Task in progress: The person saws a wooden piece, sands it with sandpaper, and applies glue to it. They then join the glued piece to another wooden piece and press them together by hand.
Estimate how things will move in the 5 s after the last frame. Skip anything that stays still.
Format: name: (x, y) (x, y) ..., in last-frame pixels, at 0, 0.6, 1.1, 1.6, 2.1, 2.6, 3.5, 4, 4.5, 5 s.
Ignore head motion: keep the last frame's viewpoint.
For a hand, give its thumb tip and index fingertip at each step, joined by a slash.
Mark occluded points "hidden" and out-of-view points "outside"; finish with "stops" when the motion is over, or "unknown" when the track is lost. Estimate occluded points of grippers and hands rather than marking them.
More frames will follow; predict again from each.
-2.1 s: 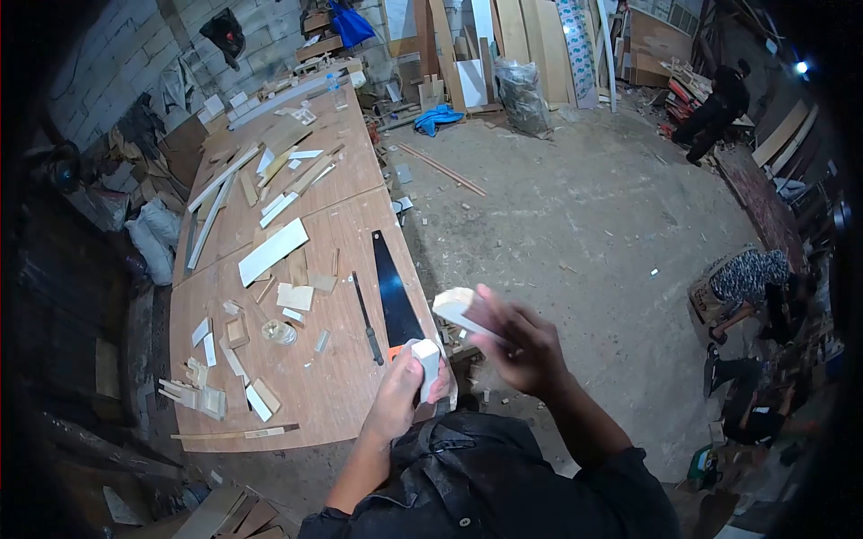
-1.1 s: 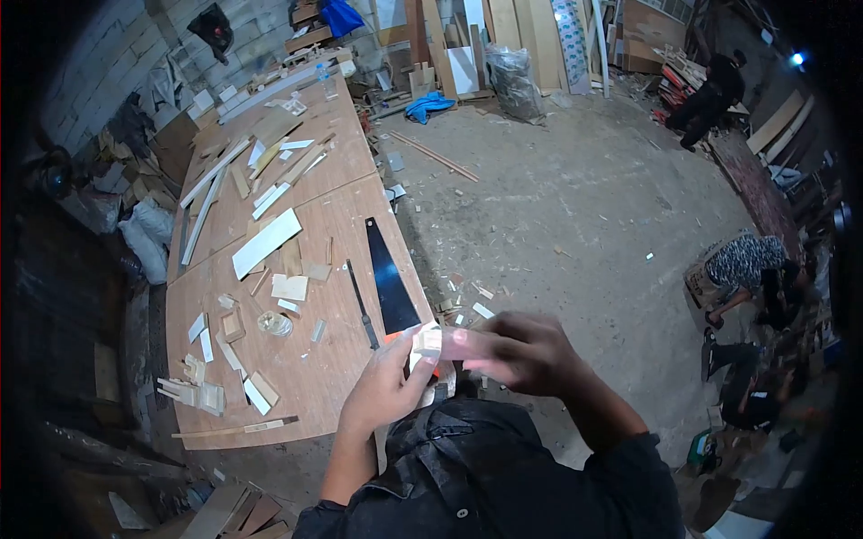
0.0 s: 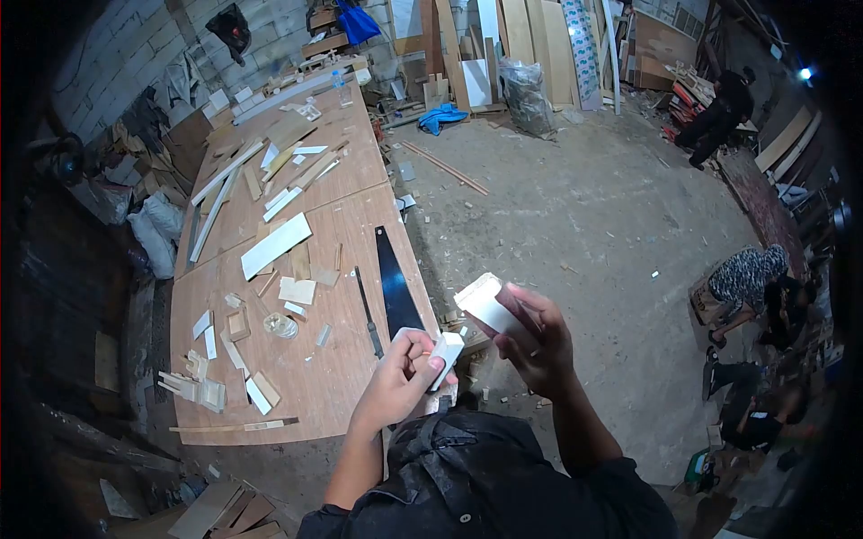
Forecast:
small white wooden block: (444, 358) (384, 346) (306, 333) (322, 355) (312, 370) (315, 386) (327, 381) (359, 376) (396, 368) (448, 347)
sanding block with reddish sandpaper: (496, 311) (462, 334) (372, 347) (351, 356) (338, 369) (294, 376) (339, 376) (399, 344) (443, 315) (502, 323)
left hand: (433, 356)/(442, 343) (368, 323)/(394, 331) (288, 314)/(311, 322) (313, 360)/(309, 344) (321, 402)/(329, 374) (313, 388)/(322, 374) (312, 368)/(348, 379) (338, 359)/(372, 386) (377, 348)/(407, 381) (440, 349)/(460, 355)
right hand: (495, 345)/(516, 297) (460, 364)/(480, 316) (377, 383)/(377, 334) (337, 380)/(372, 344) (326, 392)/(354, 349) (295, 402)/(301, 358) (343, 404)/(337, 364) (398, 375)/(402, 330) (447, 357)/(450, 317) (503, 352)/(516, 297)

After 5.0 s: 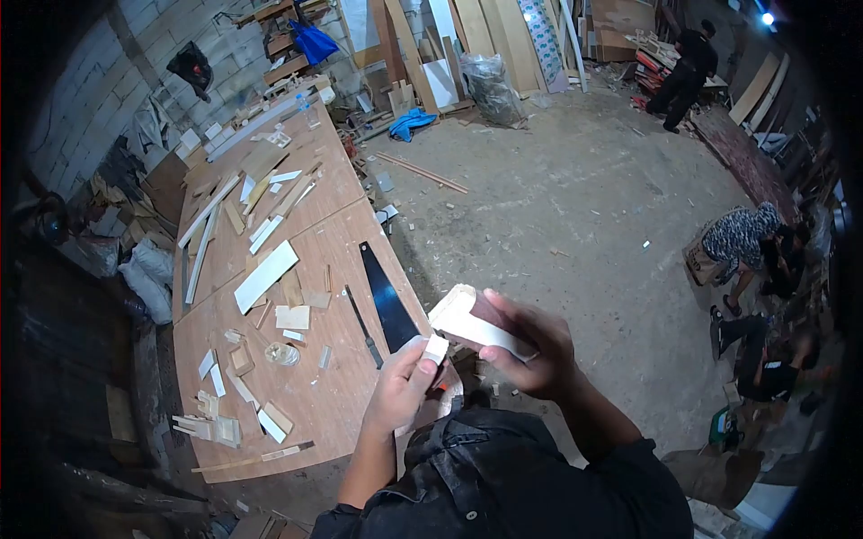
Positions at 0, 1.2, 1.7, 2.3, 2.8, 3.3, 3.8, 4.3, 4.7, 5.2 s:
small white wooden block: (434, 354) (418, 387) (350, 413) (308, 418) (298, 413) (264, 361) (348, 360) (394, 356) (412, 365) (429, 360)
sanding block with reddish sandpaper: (480, 325) (442, 340) (373, 361) (304, 378) (271, 396) (325, 339) (380, 320) (413, 321) (441, 342) (465, 324)
left hand: (425, 358)/(448, 360) (418, 399)/(428, 383) (322, 409)/(366, 427) (282, 406)/(318, 418) (275, 388)/(313, 401) (243, 359)/(272, 350) (345, 368)/(332, 346) (404, 363)/(396, 338) (425, 363)/(423, 344) (431, 362)/(440, 353)
right hand: (486, 353)/(489, 298) (460, 366)/(444, 318) (386, 382)/(362, 336) (319, 402)/(287, 362) (289, 418)/(255, 377) (326, 363)/(330, 307) (374, 340)/(400, 295) (426, 345)/(433, 288) (457, 360)/(443, 319) (477, 348)/(474, 290)

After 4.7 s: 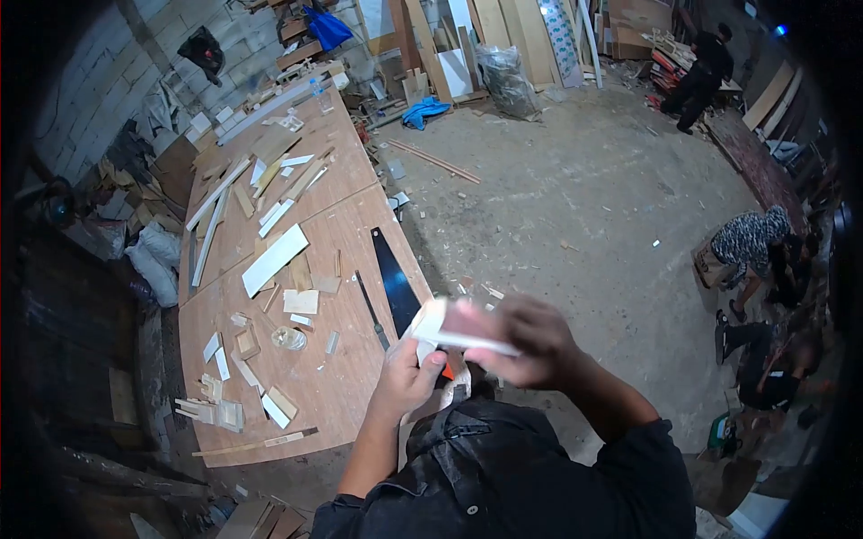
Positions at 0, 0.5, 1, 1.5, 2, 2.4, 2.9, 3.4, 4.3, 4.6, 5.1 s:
small white wooden block: (427, 352) (446, 347) (437, 358) (365, 366) (309, 361) (299, 371) (298, 370) (307, 374) (357, 390) (344, 372) (396, 366)
sanding block with reddish sandpaper: (462, 329) (488, 311) (462, 338) (354, 338) (286, 354) (292, 372) (271, 389) (328, 398) (347, 379) (442, 353) (430, 325)
left hand: (441, 350)/(439, 331) (449, 349)/(456, 340) (429, 359)/(442, 340) (356, 362)/(384, 351) (281, 360)/(321, 356) (283, 373)/(302, 362) (280, 372)/(298, 360) (288, 378)/(313, 362) (355, 388)/(367, 364) (311, 369)/(353, 364) (370, 352)/(407, 354)
right hand: (476, 348)/(467, 304) (498, 336)/(500, 276) (474, 360)/(462, 314) (385, 370)/(353, 318) (307, 382)/(280, 325) (308, 416)/(280, 368) (283, 410)/(264, 366) (337, 421)/(324, 375) (371, 414)/(350, 354) (449, 382)/(434, 332) (454, 343)/(440, 320)

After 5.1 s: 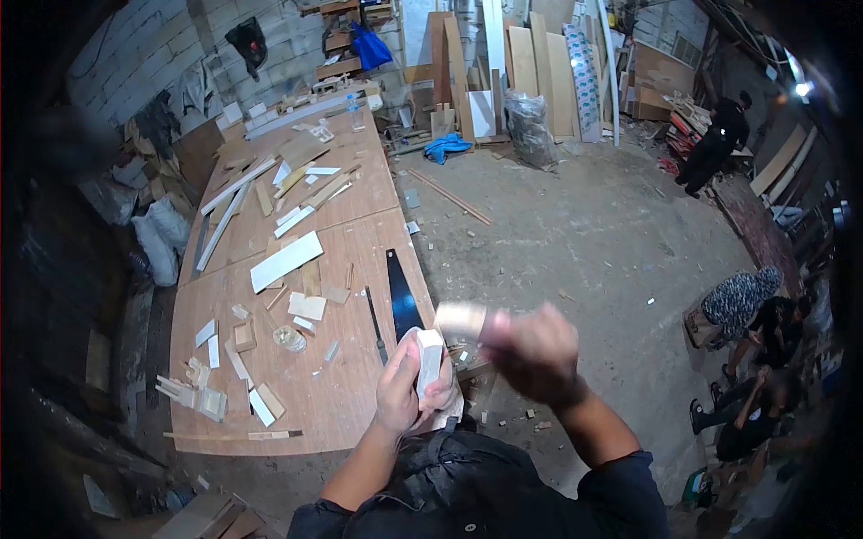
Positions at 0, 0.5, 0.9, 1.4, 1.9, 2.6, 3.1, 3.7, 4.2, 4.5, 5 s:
small white wooden block: (429, 361) (441, 366) (398, 360) (427, 368) (423, 366) (385, 374) (331, 398) (244, 395) (219, 377) (211, 376) (190, 390)
sanding block with reddish sandpaper: (472, 323) (465, 334) (501, 344) (479, 351) (456, 348) (470, 328) (420, 347) (371, 379) (369, 380) (350, 373) (357, 382)
left hand: (408, 346)/(440, 352) (424, 339)/(448, 322) (386, 346)/(419, 355) (399, 347)/(435, 358) (406, 354)/(440, 345) (370, 364)/(398, 366) (318, 396)/(340, 393) (237, 392)/(237, 386) (214, 373)/(217, 368) (208, 374)/(211, 371) (188, 388)/(189, 384)
right hand: (488, 343)/(485, 318) (484, 362)/(487, 300) (513, 365)/(499, 324) (500, 376)/(480, 333) (481, 374)/(457, 324) (472, 366)/(439, 327) (406, 361)/(396, 337) (349, 393)/(349, 371) (342, 389)/(342, 371) (308, 364)/(310, 356) (283, 335)/(281, 331)

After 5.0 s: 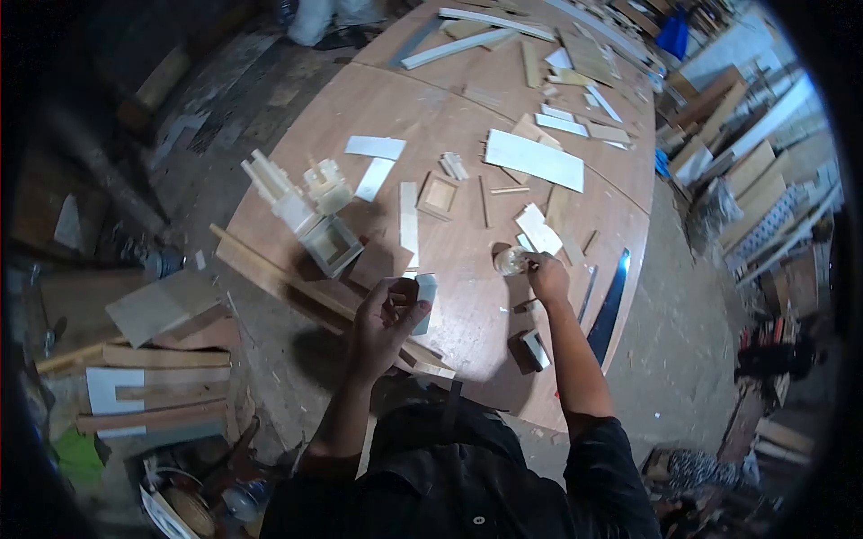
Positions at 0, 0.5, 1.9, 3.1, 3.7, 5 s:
small white wooden block: (422, 303) (342, 375) (403, 410) (584, 465) (596, 460) (599, 436)
glue applicator stick: (522, 259) (518, 262) (568, 319) (676, 520) (676, 517) (688, 480)
left hand: (424, 302)/(415, 285) (349, 378)/(334, 361) (391, 411)/(396, 385) (569, 469)/(589, 447) (577, 458)/(598, 446) (586, 440)/(595, 427)
right hand: (529, 266)/(525, 256) (531, 254)/(530, 248) (589, 302)/(583, 299) (657, 449)/(665, 445) (661, 441)/(665, 443) (673, 418)/(676, 411)

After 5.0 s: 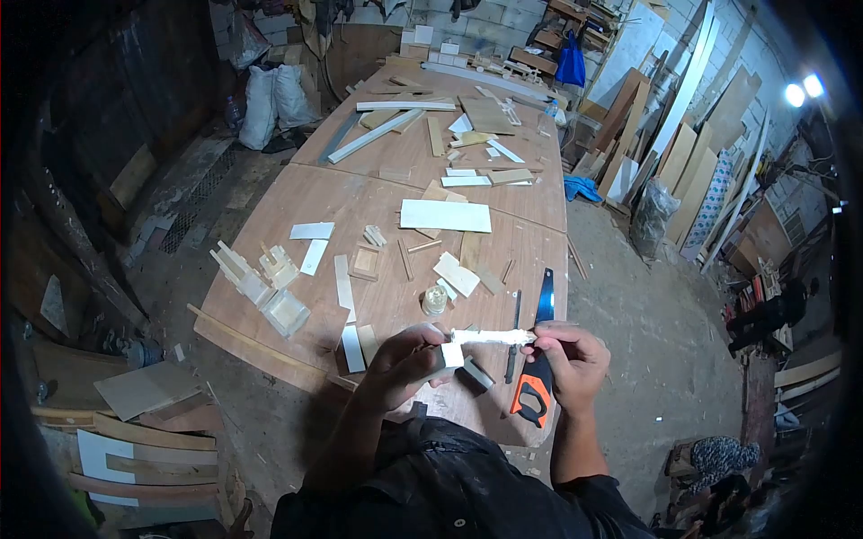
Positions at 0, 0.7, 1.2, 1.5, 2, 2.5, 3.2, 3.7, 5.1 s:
small white wooden block: (446, 357) (448, 353) (447, 347) (444, 343) (445, 344) (445, 345) (447, 333) (447, 331) (432, 323)
left hand: (428, 356)/(443, 353) (423, 350)/(441, 347) (428, 347)/(444, 342) (426, 343)/(441, 335) (427, 344)/(441, 336) (431, 347)/(442, 338) (430, 344)/(435, 323) (435, 345)/(434, 319) (436, 343)/(432, 313)
right hand: (539, 341)/(538, 333) (540, 344)/(539, 339) (542, 340)/(538, 333) (546, 337)/(543, 332) (545, 341)/(542, 336) (539, 335)/(536, 330) (534, 323)/(531, 318) (536, 325)/(534, 318) (552, 325)/(547, 319)

